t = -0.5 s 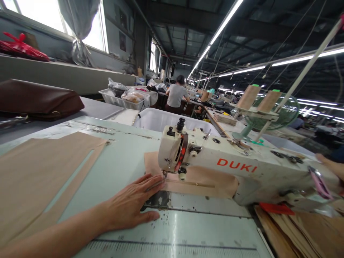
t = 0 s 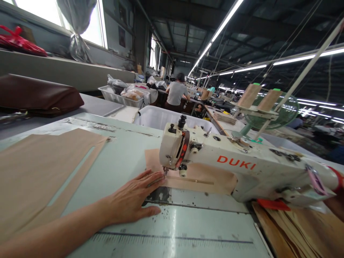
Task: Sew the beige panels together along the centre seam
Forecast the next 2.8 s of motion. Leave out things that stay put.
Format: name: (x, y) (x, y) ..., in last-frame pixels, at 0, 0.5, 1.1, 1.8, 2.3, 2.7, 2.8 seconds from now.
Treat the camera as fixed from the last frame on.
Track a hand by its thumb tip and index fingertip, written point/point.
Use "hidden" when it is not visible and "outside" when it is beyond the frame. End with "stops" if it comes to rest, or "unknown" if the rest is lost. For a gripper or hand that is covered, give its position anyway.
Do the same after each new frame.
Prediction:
beige panel with sewn zipper: (191, 178) (192, 176) (195, 175) (195, 174) (197, 177) (201, 227) (203, 237)
left hand: (158, 211)/(167, 180) (157, 211)/(168, 183) (156, 209)/(167, 180) (159, 208)/(170, 178) (151, 218)/(164, 197) unknown
right hand: (339, 170)/(313, 173) (218, 186)/(213, 180) (174, 187)/(164, 180) (174, 185)/(165, 177) (200, 194)/(195, 185) (180, 255)/(167, 250) (178, 247)/(163, 240)

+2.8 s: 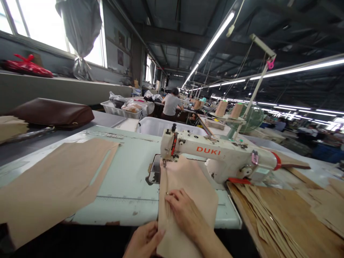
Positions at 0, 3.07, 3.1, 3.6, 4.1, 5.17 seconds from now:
beige panel with sewn zipper: (188, 197) (184, 184) (183, 184) (183, 181) (182, 179) (184, 181)
left hand: (167, 230)/(167, 240) (158, 201)/(166, 177) (158, 200)/(166, 176) (159, 189)/(167, 174) (159, 184)/(166, 173) (149, 202)/(165, 189)

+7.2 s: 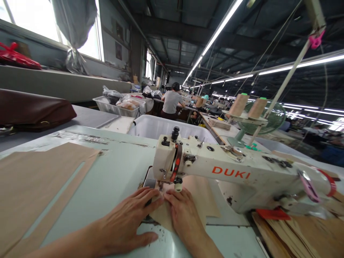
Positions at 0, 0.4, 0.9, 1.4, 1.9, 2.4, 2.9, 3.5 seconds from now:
beige panel with sewn zipper: (188, 197) (187, 196) (187, 196) (185, 215) (193, 231) (194, 219) (192, 220) (191, 225)
left hand: (152, 238)/(166, 199) (156, 233)/(165, 195) (155, 232)/(166, 195) (156, 219)/(167, 200) (150, 220)/(161, 197) (150, 215)/(162, 193) (153, 213)/(165, 190) (151, 211)/(162, 191)
right hand: (175, 204)/(161, 196) (173, 201)/(163, 191) (174, 203)/(163, 191) (172, 184)/(172, 180) (166, 205)/(161, 192) (167, 204)/(162, 189) stops

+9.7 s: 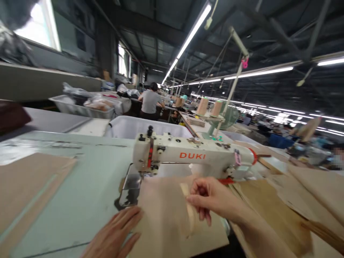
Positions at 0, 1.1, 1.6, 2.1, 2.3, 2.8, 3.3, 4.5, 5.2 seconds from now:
beige panel with long slot: (27, 193) (27, 193) (27, 193) outside outside (112, 220) (92, 238) (94, 230) (104, 196)
plain beige panel: (175, 215) (178, 200) (174, 195) (166, 192) (180, 208) (184, 204) (182, 216) (184, 211) (179, 194)
beige zipper strip: (190, 209) (138, 206) (137, 209) (137, 205) hidden hidden hidden hidden hidden
right hand: (184, 197)/(191, 200) (143, 202)/(137, 194) (141, 205)/(135, 198) (141, 210)/(133, 202) (139, 216)/(134, 202) (146, 219)/(132, 204) (141, 218)/(134, 205) (157, 191)/(150, 188) (146, 195)/(141, 184)

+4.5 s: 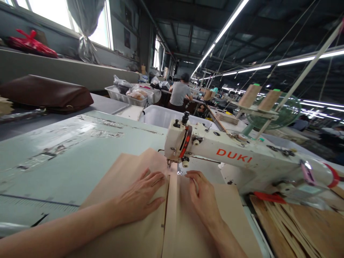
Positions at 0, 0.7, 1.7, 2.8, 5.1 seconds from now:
beige panel with long slot: (132, 208) (138, 182) (130, 215) (108, 240) (135, 175)
plain beige panel: (218, 219) (211, 195) (217, 220) (221, 235) (213, 187)
left hand: (162, 199)/(169, 183) (161, 194)/(170, 173) outside outside/(164, 239) unknown
right hand: (187, 184)/(179, 179) (174, 184)/(170, 172) unknown

